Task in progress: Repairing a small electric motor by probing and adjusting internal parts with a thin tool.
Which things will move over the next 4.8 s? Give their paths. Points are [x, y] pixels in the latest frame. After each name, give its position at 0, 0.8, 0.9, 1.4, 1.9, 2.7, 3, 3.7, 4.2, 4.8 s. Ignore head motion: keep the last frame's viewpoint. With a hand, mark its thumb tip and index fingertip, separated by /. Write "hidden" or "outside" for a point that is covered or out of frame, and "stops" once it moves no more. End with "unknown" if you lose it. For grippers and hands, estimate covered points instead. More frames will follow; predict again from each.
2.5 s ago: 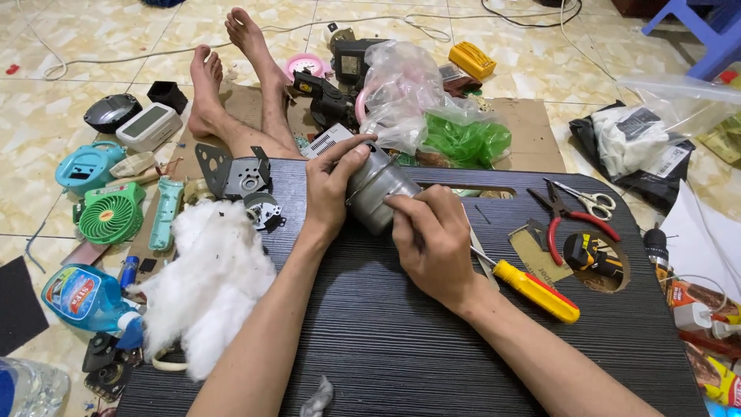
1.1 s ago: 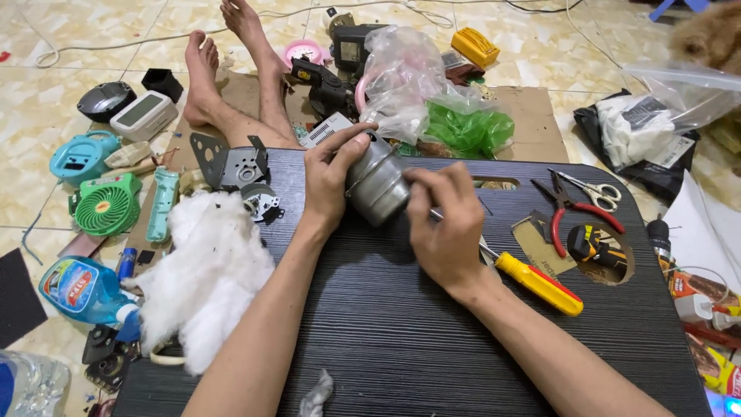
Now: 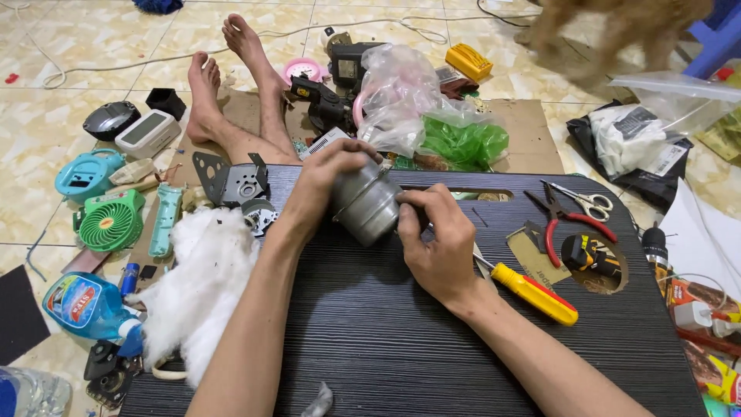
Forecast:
small dark sandpaper piece: hidden hidden hidden [395, 236] [422, 237] [422, 239] [420, 240] [416, 242] [418, 243] hidden
left hand: [373, 162]/[381, 150] [371, 165]/[381, 148] [365, 170]/[378, 151] [347, 172]/[369, 147] [343, 177]/[359, 148] [344, 166]/[364, 146] [350, 160]/[365, 144] [344, 154]/[362, 138] [347, 152]/[365, 140] [351, 149]/[367, 138]
right hand: [405, 201]/[397, 198] [407, 206]/[398, 199] [403, 209]/[394, 203] [404, 221]/[391, 211] [399, 213]/[392, 201] [398, 212]/[390, 208] [401, 207]/[391, 205] [391, 216]/[382, 207] [394, 216]/[382, 211] [419, 200]/[407, 196]

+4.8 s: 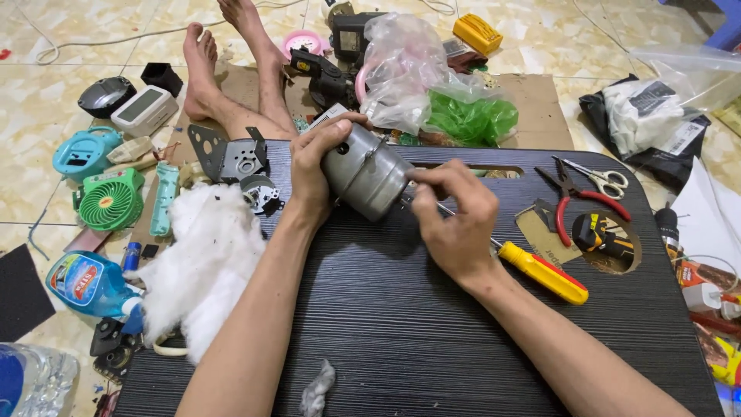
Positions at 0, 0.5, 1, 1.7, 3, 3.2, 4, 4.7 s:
small dark sandpaper piece: hidden hidden hidden hidden hidden hidden [419, 225] [425, 210]
right hand: [421, 181]/[408, 177] [417, 180]/[411, 176] [417, 171]/[408, 169] [407, 177]/[392, 173] [402, 195]/[395, 191] [414, 183]/[403, 180] [397, 202]/[389, 196] [407, 188]/[400, 185]

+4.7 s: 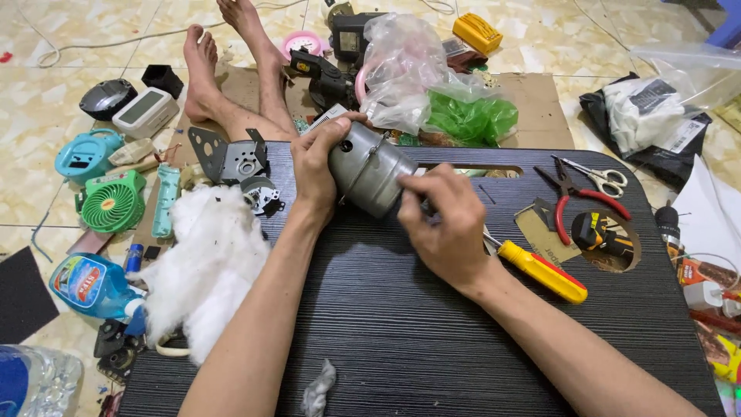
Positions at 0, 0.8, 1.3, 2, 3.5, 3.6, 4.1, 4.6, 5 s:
small dark sandpaper piece: [425, 208] [419, 215] [417, 217] [401, 205] [418, 215] [416, 215] [409, 214] [402, 213] [396, 212]
right hand: [407, 186]/[399, 183] [395, 186]/[384, 179] [393, 194]/[386, 188] [417, 182]/[410, 175] [398, 193]/[388, 186] [414, 178]/[405, 171] [414, 179]/[403, 168] [414, 182]/[405, 173] [411, 183]/[405, 177]

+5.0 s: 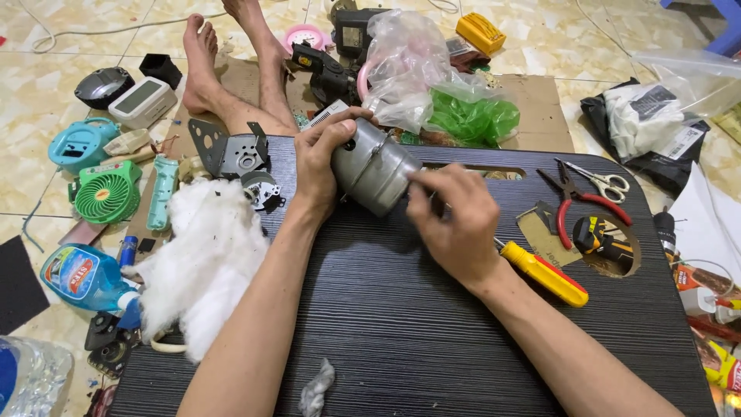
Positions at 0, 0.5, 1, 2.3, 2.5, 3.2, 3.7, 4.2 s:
small dark sandpaper piece: [401, 212] hidden hidden hidden [401, 205] [415, 207] [426, 209] hidden

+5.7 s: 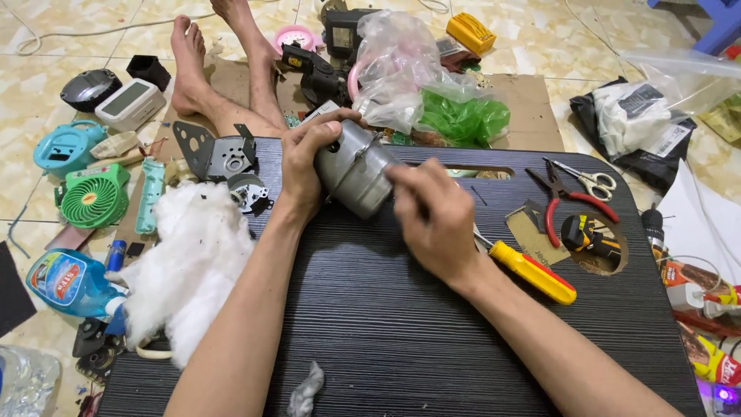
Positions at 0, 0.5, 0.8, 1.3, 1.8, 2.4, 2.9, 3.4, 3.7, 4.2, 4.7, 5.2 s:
metal tweezers: hidden [476, 228] [476, 228] hidden hidden [468, 193] [467, 182] [473, 172] [477, 176] [467, 191] [456, 190] [449, 192]
yellow and red handled screwdriver: [505, 254] [505, 254] [505, 254] [505, 254] [505, 254] [548, 262] [548, 257] [550, 254] [568, 272] [545, 251] [534, 238] [533, 236]
left hand: [338, 132]/[359, 114] [344, 127]/[362, 113] [345, 126]/[361, 111] [344, 124]/[360, 109] [344, 123]/[360, 110] [348, 125]/[366, 110] [348, 125]/[366, 110] [349, 128]/[365, 115] [347, 129]/[365, 113] [347, 129]/[365, 113] [346, 128]/[366, 111] [353, 137]/[366, 118]
right hand: [400, 179]/[384, 171] [390, 194]/[378, 182] [389, 193]/[378, 185] [422, 184]/[406, 179] [439, 202]/[436, 194] [468, 200]/[468, 181] [468, 189]/[466, 176] [478, 181]/[474, 165] [485, 189]/[475, 164] [456, 184]/[472, 183] [454, 195]/[461, 184] [456, 193]/[456, 191]

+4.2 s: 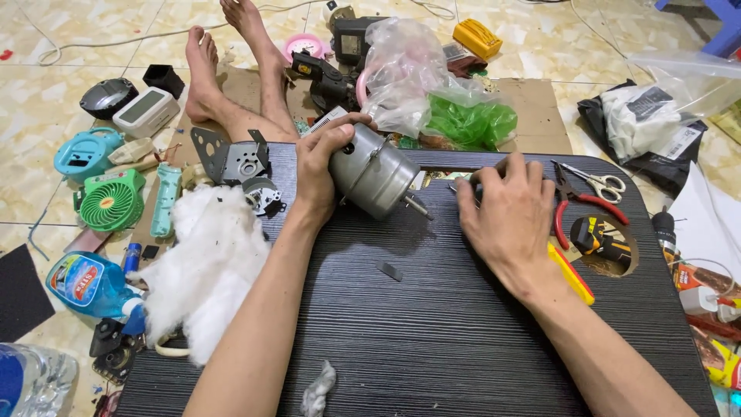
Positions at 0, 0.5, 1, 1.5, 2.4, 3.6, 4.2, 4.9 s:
metal tweezers: [474, 191] [463, 190] [456, 193] [462, 178] [472, 201] [466, 183] [465, 195] [465, 191]
yellow and red handled screwdriver: [552, 250] [542, 238] stops
left hand: [355, 131]/[372, 116] [354, 131]/[374, 114] [360, 139]/[373, 120] [375, 143]/[385, 121] [363, 149]/[368, 122] [365, 140]/[372, 123] stops
right hand: [463, 185]/[479, 184] [461, 196]/[468, 184] [463, 194]/[463, 191] [462, 181]/[454, 168] [464, 168]/[421, 182] [424, 174]/[434, 171] [418, 184]/[434, 187] [419, 174]/[437, 181]

